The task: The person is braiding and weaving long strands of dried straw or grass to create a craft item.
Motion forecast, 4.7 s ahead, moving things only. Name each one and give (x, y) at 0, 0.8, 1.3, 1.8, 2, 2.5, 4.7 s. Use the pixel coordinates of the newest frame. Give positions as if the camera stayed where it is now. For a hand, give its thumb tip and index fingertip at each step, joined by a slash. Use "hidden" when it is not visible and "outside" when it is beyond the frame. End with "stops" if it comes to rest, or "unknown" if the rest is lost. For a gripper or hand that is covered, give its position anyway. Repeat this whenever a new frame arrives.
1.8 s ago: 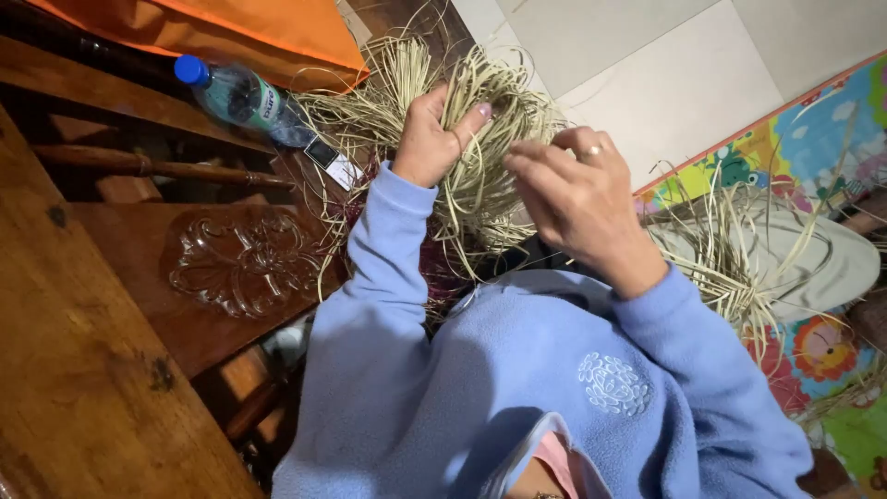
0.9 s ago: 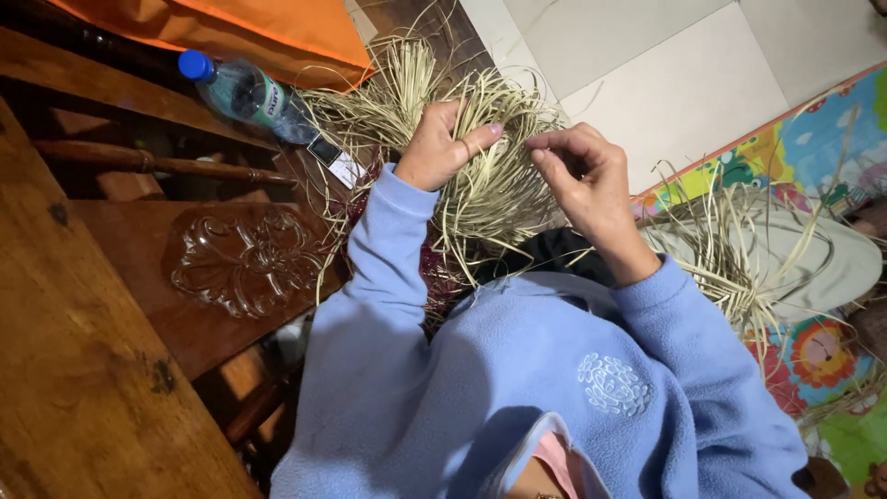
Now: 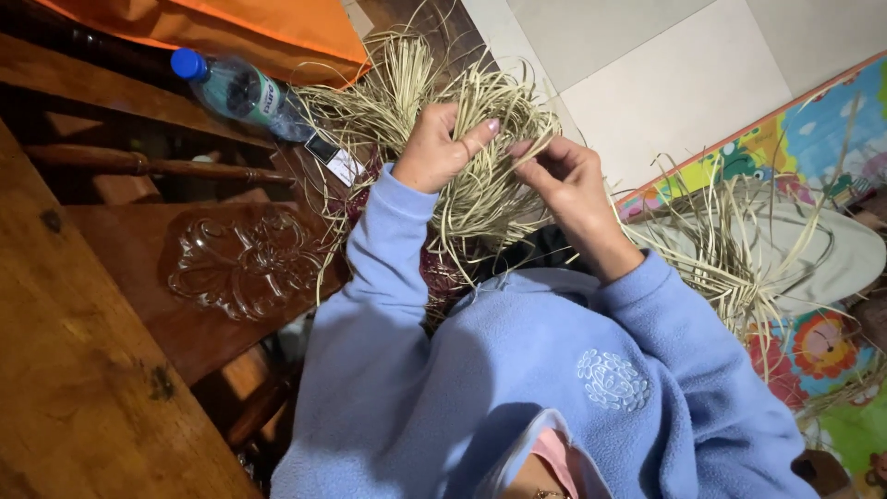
bundle of dried straw: (488, 159) (497, 156) (483, 150) (476, 144) (478, 143) (484, 144) (690, 251)
left hand: (491, 123)/(473, 145) (506, 152)/(504, 131) (480, 125)/(470, 111) (471, 119)/(463, 107) (476, 123)/(458, 103) (476, 124)/(450, 108) (519, 98)/(480, 79)
right hand: (511, 167)/(511, 151) (526, 150)/(532, 154) (534, 169)/(540, 157) (521, 175)/(513, 151) (516, 164)/(513, 158) (508, 172)/(524, 174) unknown

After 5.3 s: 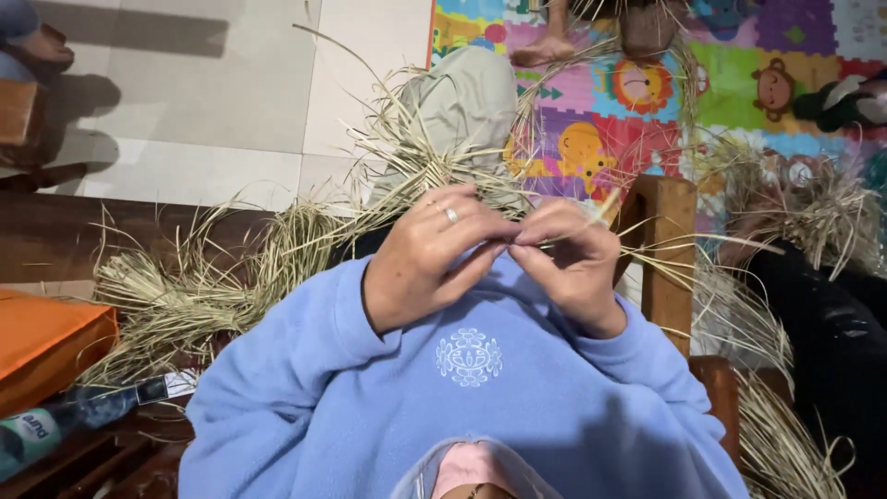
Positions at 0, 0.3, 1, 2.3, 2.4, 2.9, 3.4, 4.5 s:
single long straw strand: (516, 238) (531, 236) (555, 247) (498, 211) (496, 211) (478, 176) (475, 128) (434, 164)
left hand: (500, 248)/(513, 228) (520, 242)/(531, 232) (384, 53)/(389, 43) (488, 201)/(481, 221) (485, 200)/(477, 220) (467, 184)/(454, 212) (426, 184)/(415, 217) (425, 175)/(435, 172)
right hand: (517, 250)/(525, 239) (521, 245)/(532, 240) (615, 357)/(655, 349) (502, 203)/(493, 193) (505, 205)/(492, 193) (489, 165)/(482, 160) (529, 80)/(517, 73) (448, 162)/(444, 162)

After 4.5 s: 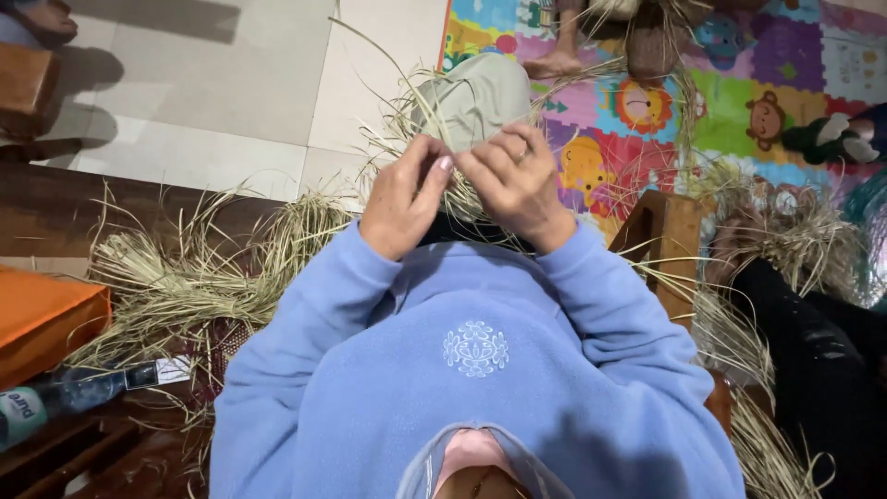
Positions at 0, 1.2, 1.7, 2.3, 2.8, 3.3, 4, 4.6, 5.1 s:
single long straw strand: (452, 155) (506, 150) (504, 166) (507, 177) (478, 219) (508, 213) (492, 210) (482, 215) (489, 198)
left hand: (443, 165)/(452, 163) (469, 201)/(470, 217) (449, 241)/(447, 256) (434, 265)/(431, 281) (465, 231)/(465, 231) (470, 231)/(472, 230) (483, 180)/(483, 176) (474, 165)/(476, 157) (479, 167)/(476, 158)
right hand: (467, 154)/(462, 154) (544, 101)/(537, 97) (563, 93)/(550, 86) (583, 81)/(575, 74) (498, 197)/(485, 198) (526, 186)/(524, 185) (494, 246)/(499, 256) (489, 279)/(491, 289) (510, 217)/(483, 212)

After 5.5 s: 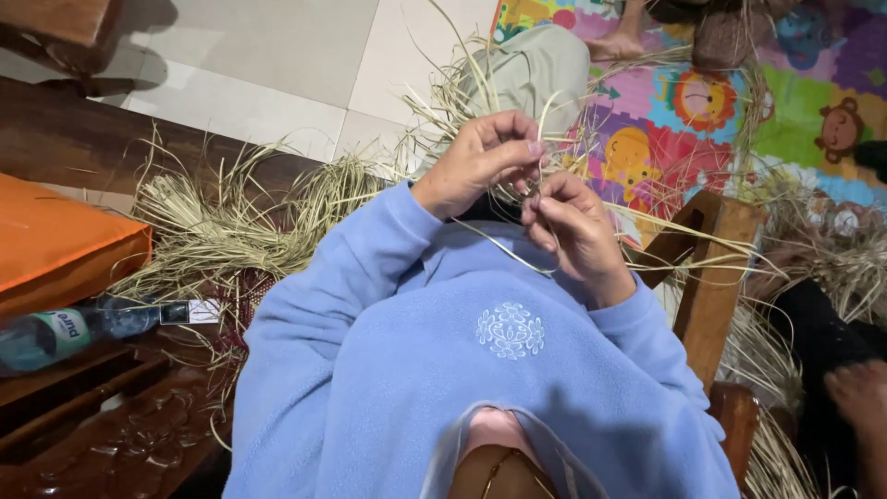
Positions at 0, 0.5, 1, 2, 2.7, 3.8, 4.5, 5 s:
single long straw strand: (538, 173) (547, 174) (538, 179) (545, 210) (544, 215) (538, 205) (553, 187) (575, 165)
left hand: (541, 146)/(540, 144) (547, 149)/(550, 148) (535, 139)/(534, 142) (540, 201)/(542, 196) (543, 199)/(544, 193) (539, 172)/(538, 171) (551, 183)/(543, 184) (558, 191)/(559, 183)
right hand: (547, 197)/(545, 194) (558, 207)/(550, 219) (537, 215)/(535, 216) (548, 205)/(548, 214) (534, 229)/(532, 235) (530, 232)/(525, 238) (546, 196)/(552, 197) (585, 156)/(591, 159)

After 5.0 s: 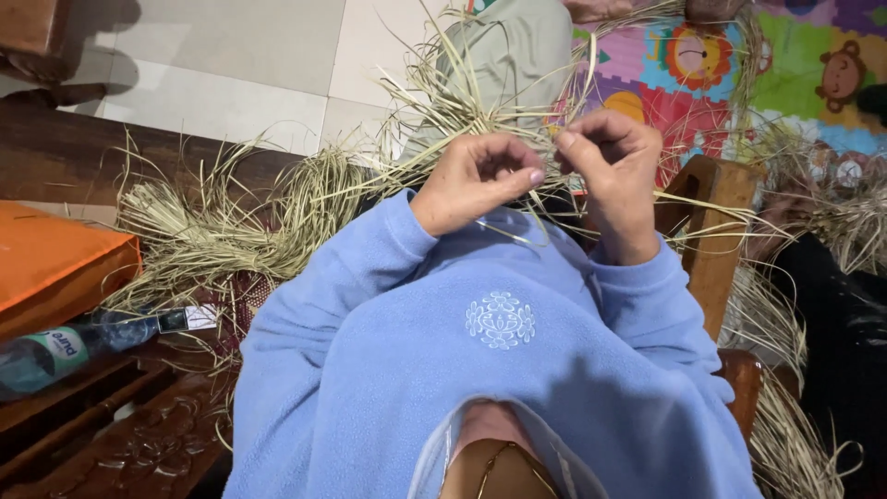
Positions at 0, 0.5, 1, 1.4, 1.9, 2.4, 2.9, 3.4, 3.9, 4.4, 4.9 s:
single long straw strand: (552, 146) (539, 160) (541, 162) (543, 170) (552, 160) (541, 179) (545, 176) (558, 167) (548, 177) (563, 181) (593, 169)
left hand: (536, 175)/(537, 166) (527, 170)/(532, 162) (526, 175)/(528, 177) (526, 181)/(526, 186) (527, 186)/(527, 191) (528, 188)/(529, 189) (526, 196)/(528, 199) (528, 195)/(528, 200) (534, 190)/(535, 192) (553, 198)/(548, 199) (549, 208)/(549, 209)
right hand: (562, 136)/(569, 138) (541, 166)/(546, 161) (542, 169)/(542, 163) (542, 173)/(546, 162) (560, 159)/(562, 148) (542, 186)/(545, 178) (547, 179)/(551, 171) (563, 168)/(567, 157) (552, 184)/(557, 176) (575, 164)/(582, 169) (647, 126)/(652, 134)

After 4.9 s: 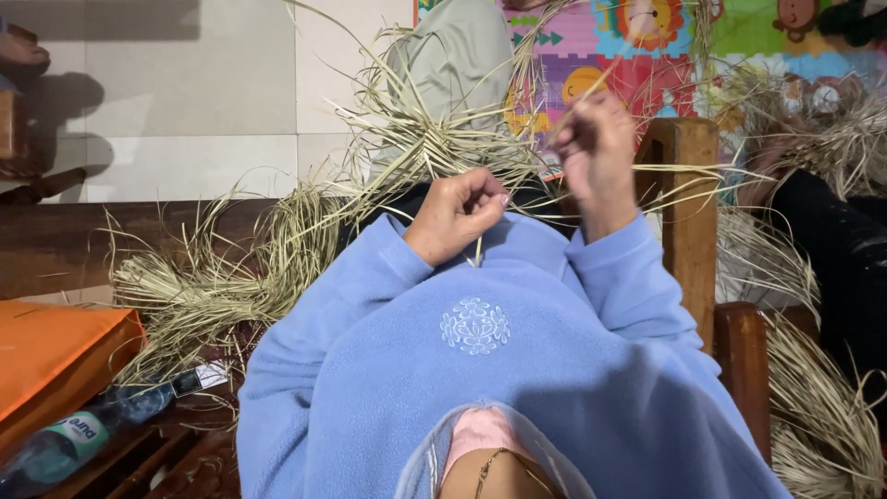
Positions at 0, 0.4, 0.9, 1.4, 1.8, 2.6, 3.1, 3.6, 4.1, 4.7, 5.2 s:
single long straw strand: (538, 155) (636, 106) (684, 83) (464, 151) (474, 143) (525, 101) (574, 88) (464, 113) (470, 129) (401, 137) (401, 148)
partly woven straw piece: (432, 141) (432, 141) (432, 141) (432, 141) (432, 141) (432, 141) (432, 141) (432, 141) (432, 141) (411, 143) (416, 150)
left hand: (502, 201)/(503, 202) (503, 197)/(506, 198) (454, 180)/(458, 178) (467, 162)/(469, 174) (466, 155)/(470, 165) (459, 186)/(464, 195) (450, 200)/(454, 205) (447, 115)/(443, 110) (350, 134)/(346, 133) (356, 163)/(359, 164) (352, 162)/(356, 165)
right hand: (581, 103)/(588, 110) (867, 7)/(852, 5) outside (479, 151)/(468, 139) (484, 136)/(481, 127) (597, 23)/(596, 26) outside (478, 117)/(488, 120) (581, 131)/(590, 138) (446, 121)/(433, 109) (448, 153)/(444, 143)

